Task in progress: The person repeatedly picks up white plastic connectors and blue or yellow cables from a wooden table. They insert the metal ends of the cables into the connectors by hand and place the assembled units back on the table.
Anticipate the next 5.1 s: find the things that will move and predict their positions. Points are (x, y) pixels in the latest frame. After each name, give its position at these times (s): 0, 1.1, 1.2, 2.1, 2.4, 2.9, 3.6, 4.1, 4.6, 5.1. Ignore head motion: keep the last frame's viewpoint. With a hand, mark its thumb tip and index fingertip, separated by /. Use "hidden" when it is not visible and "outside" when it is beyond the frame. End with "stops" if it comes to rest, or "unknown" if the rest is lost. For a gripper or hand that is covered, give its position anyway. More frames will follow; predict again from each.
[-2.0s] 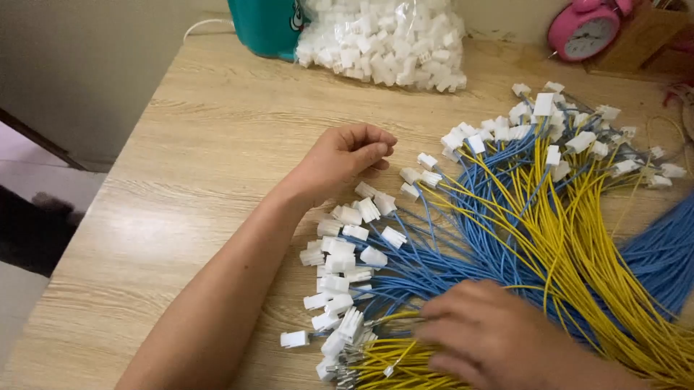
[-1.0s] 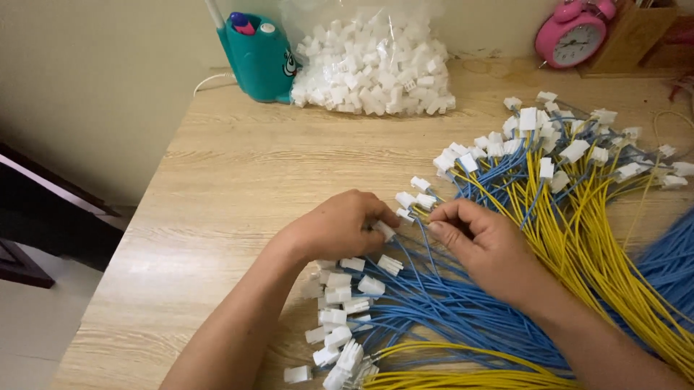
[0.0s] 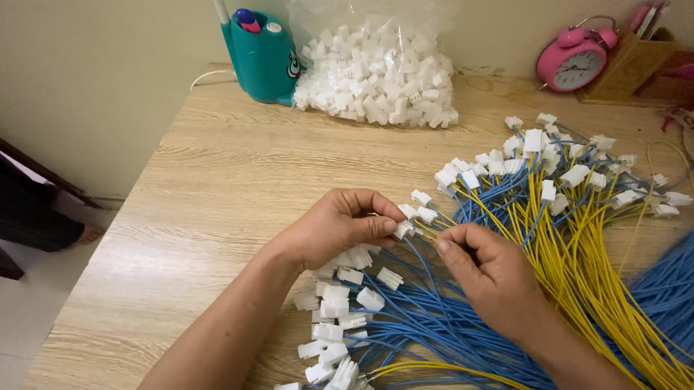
white connector with blue wire: (402, 230) (398, 227) (399, 227) (403, 227) (408, 228) (458, 210) hidden hidden hidden hidden
yellow wire with metal tip: (510, 292) (507, 291) (507, 292) (502, 291) (500, 295) (533, 288) hidden hidden hidden hidden
yellow wire with metal tip: hidden hidden hidden hidden hidden hidden hidden hidden (463, 363) (450, 376)
left hand: (393, 225)/(399, 222) (389, 229)/(398, 217) (391, 229)/(399, 217) (396, 229)/(409, 216) (403, 231)/(414, 218) (389, 247)/(388, 248) (371, 240)/(390, 224) (361, 250)/(389, 229) (363, 252)/(386, 235) (367, 257)/(383, 233)
right hand: (441, 246)/(438, 256) (436, 250)/(434, 253) (435, 249)/(436, 257) (429, 242)/(426, 242) (425, 242)/(424, 243) (476, 224)/(479, 233) (424, 261)/(406, 247) (479, 243)/(461, 228) (440, 365)/(435, 358) (385, 371)/(388, 358)

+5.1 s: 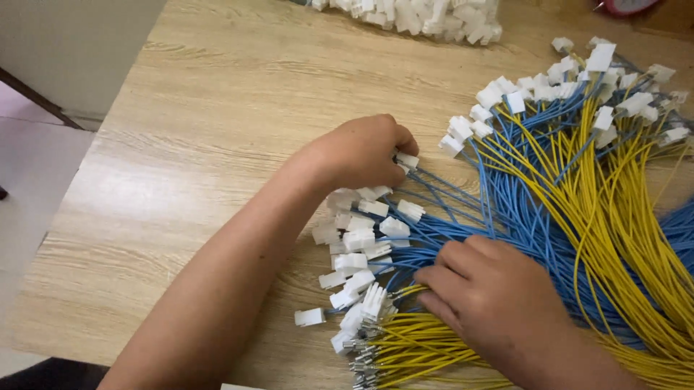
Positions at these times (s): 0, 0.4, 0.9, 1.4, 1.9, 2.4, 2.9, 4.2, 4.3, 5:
white connector with blue wire: hidden hidden hidden (407, 157) (393, 145) (465, 113) (477, 137) (461, 136) (461, 140) (468, 148)
yellow wire with metal tip: (488, 298) (573, 281) (580, 281) (543, 255) (534, 256) (562, 255) (576, 256) (572, 246) (571, 247) (585, 234)
left hand: (398, 181)/(413, 157) (400, 183)/(413, 160) (402, 177)/(410, 156) (408, 176)/(424, 153) (396, 145)/(400, 134) (469, 112)/(481, 100) (498, 135)/(498, 131) (466, 132)/(482, 123) (465, 136)/(482, 126) (473, 142)/(493, 134)
right hand: (416, 292)/(421, 280) (492, 278)/(490, 268) (546, 182)/(552, 197) (457, 177)/(462, 185) (471, 185)/(469, 198) (513, 166)/(512, 180) (519, 169)/(514, 176) (522, 166)/(519, 168) stops

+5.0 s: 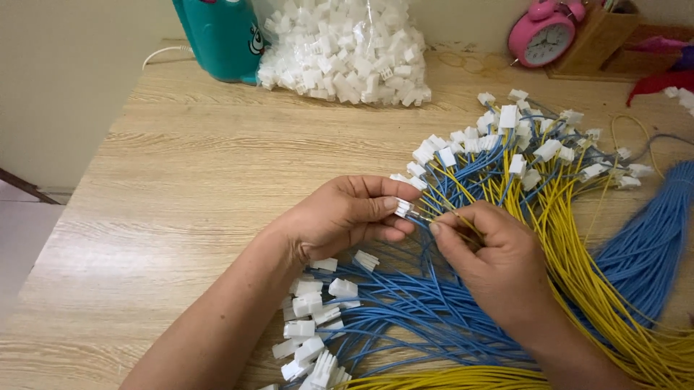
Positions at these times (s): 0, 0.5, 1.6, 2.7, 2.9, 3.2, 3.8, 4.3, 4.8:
white connector with blue wire: (401, 207) (402, 208) (408, 210) (417, 217) (417, 208) (424, 191) (449, 177) stops
yellow wire with metal tip: (510, 282) (508, 282) (507, 285) (503, 293) (488, 289) (486, 253) hidden hidden hidden
left hand: (396, 206)/(416, 196) (395, 207)/(415, 197) (404, 208)/(419, 199) (411, 212)/(420, 205) (411, 205)/(418, 196) (397, 192)/(414, 165) (366, 214)/(370, 210) (363, 226)/(369, 219) (395, 210)/(383, 190)
right hand: (438, 227)/(439, 232) (440, 225)/(442, 243) (438, 222)/(449, 246) (435, 225)/(436, 240) (452, 210)/(444, 201) (409, 238)/(397, 223) (430, 219)/(430, 218) (429, 225)/(426, 223) (443, 213)/(440, 213)

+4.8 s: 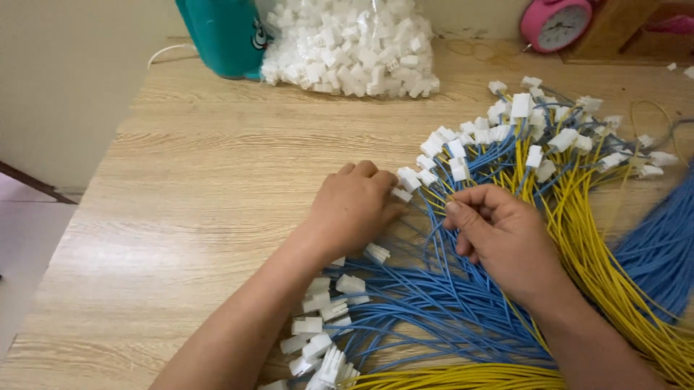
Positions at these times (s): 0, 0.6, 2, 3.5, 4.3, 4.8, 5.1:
white connector with blue wire: (401, 195) (398, 209) (366, 214) (397, 205) stops
yellow wire with metal tip: (512, 298) (511, 300) (501, 303) (506, 292) (505, 290) stops
left hand: (403, 205)/(391, 184) (392, 220)/(383, 211) (368, 228)/(373, 209) (391, 201)/(408, 198) (398, 205)/(414, 197) (395, 202)/(412, 199) (394, 201)/(413, 199)
right hand: (453, 208)/(450, 208) (451, 209)/(450, 208) (429, 223)/(425, 223) (435, 223)/(433, 246) (435, 228)/(437, 245) (438, 220)/(433, 237) (436, 219)/(431, 239)

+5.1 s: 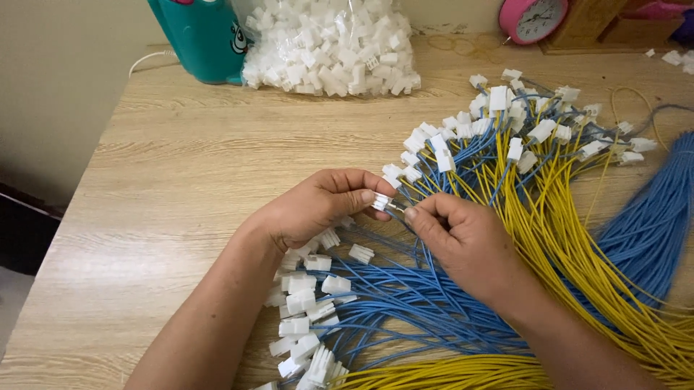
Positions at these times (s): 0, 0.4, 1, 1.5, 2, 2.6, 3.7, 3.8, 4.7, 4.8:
white connector with blue wire: (381, 202) (384, 206) (387, 206) (397, 206) (353, 252) (359, 251) hidden hidden hidden hidden
yellow wire with metal tip: (486, 276) (484, 278) (482, 276) (482, 282) (456, 310) (468, 311) hidden hidden hidden hidden
white connector with blue wire: hidden hidden hidden hidden (341, 220) (344, 217) hidden hidden (346, 207) (351, 211)
left hand: (375, 197)/(394, 195) (380, 203)/(396, 197) (382, 202)/(397, 193) (394, 199)/(407, 193) (341, 236)/(347, 221) (342, 227)/(349, 220) (355, 235)/(360, 225) (357, 254)/(359, 245) (348, 219)/(359, 205) (347, 227)/(362, 205)
right hand: (417, 213)/(414, 233) (411, 217)/(419, 236) (414, 222)/(414, 234) (409, 216)/(408, 227) (388, 252)/(389, 254) (389, 282)/(398, 272) (426, 250)/(438, 245) (405, 269)/(410, 261) (406, 248)/(410, 251) (405, 251)/(408, 250)

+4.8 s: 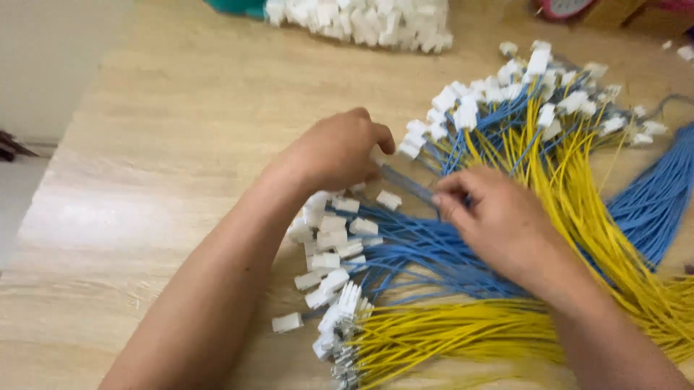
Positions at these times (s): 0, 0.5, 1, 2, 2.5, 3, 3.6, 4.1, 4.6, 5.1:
white connector with blue wire: (378, 159) (372, 162) (371, 162) (414, 113) (418, 123) (393, 113) (408, 117) (403, 115) (408, 121) (412, 122)
yellow wire with metal tip: hidden hidden (489, 338) (506, 217) (503, 226) (509, 199) (513, 199) (511, 199) (513, 201) (508, 204)
left hand: (374, 175)/(388, 155) (368, 179)/(366, 156) (363, 176)/(367, 158) (409, 116)/(410, 114) (414, 122)/(415, 123) (392, 118)/(410, 95) (402, 106)/(412, 108) (404, 89)/(405, 109) (412, 96)/(406, 119) (417, 96)/(401, 116)
right hand: (437, 199)/(437, 200) outside/(414, 339) (472, 354)/(456, 340) (440, 138)/(444, 156) (440, 135)/(434, 150) (443, 142)/(447, 148) (448, 140)/(453, 146) (448, 142)/(454, 147) (446, 146)/(454, 153) (446, 147)/(461, 163)

